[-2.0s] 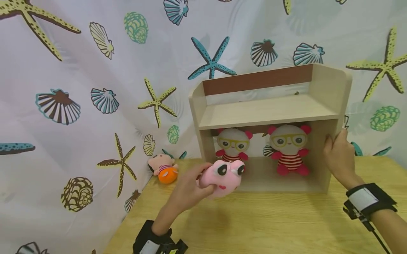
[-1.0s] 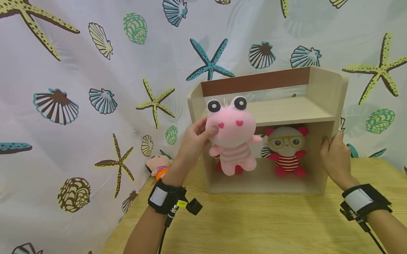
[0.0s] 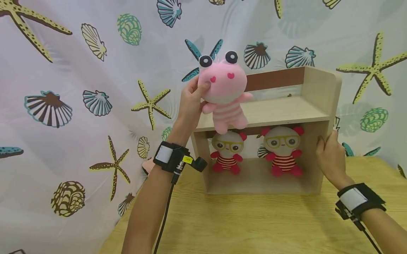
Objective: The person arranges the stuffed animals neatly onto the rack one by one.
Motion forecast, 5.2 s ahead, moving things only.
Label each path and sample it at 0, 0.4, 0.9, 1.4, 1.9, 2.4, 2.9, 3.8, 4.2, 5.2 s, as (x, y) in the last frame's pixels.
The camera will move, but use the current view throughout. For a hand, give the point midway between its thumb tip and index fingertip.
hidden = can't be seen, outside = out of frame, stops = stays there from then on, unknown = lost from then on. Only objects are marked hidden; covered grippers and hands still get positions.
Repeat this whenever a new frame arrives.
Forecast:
pink hippo plush toy: (225, 93) (221, 90) (220, 86) (219, 84) (220, 84) (219, 84) (218, 84) stops
left hand: (210, 80) (207, 77) (209, 74) (210, 73) (210, 73) (207, 72) (207, 71) (203, 74) (208, 81) (188, 113)

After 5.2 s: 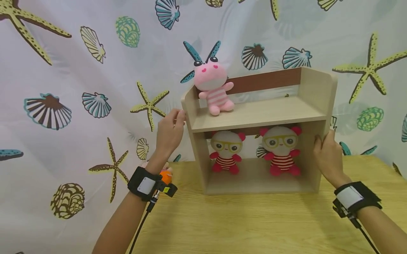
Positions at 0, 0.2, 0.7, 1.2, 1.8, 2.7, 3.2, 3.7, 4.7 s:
boy plush doll with orange shorts: (163, 172) (163, 172) (163, 172) (163, 172) (163, 172) (158, 166) (161, 165) (164, 164) (170, 141)
left hand: (187, 114) (179, 117) (166, 128) (157, 137) (153, 152) (158, 164) unknown

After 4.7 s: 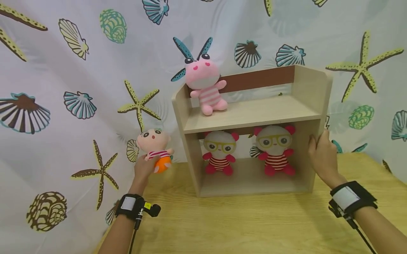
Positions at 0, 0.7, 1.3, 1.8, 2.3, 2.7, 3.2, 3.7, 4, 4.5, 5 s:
boy plush doll with orange shorts: (156, 149) (151, 127) (156, 118) (187, 107) (217, 98) (233, 88) (251, 82) (258, 78) (266, 76) (271, 76) (277, 75)
left hand: (160, 155) (155, 135) (162, 128) (190, 119) (214, 109) (230, 100) (243, 93) (251, 89) (258, 88) (262, 86) (267, 85)

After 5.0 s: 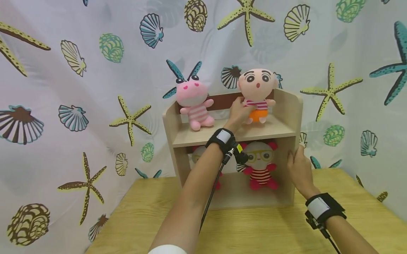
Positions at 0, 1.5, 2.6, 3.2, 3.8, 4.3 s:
left hand: (250, 103) (255, 104) (236, 110) (236, 116) (226, 128) (216, 145)

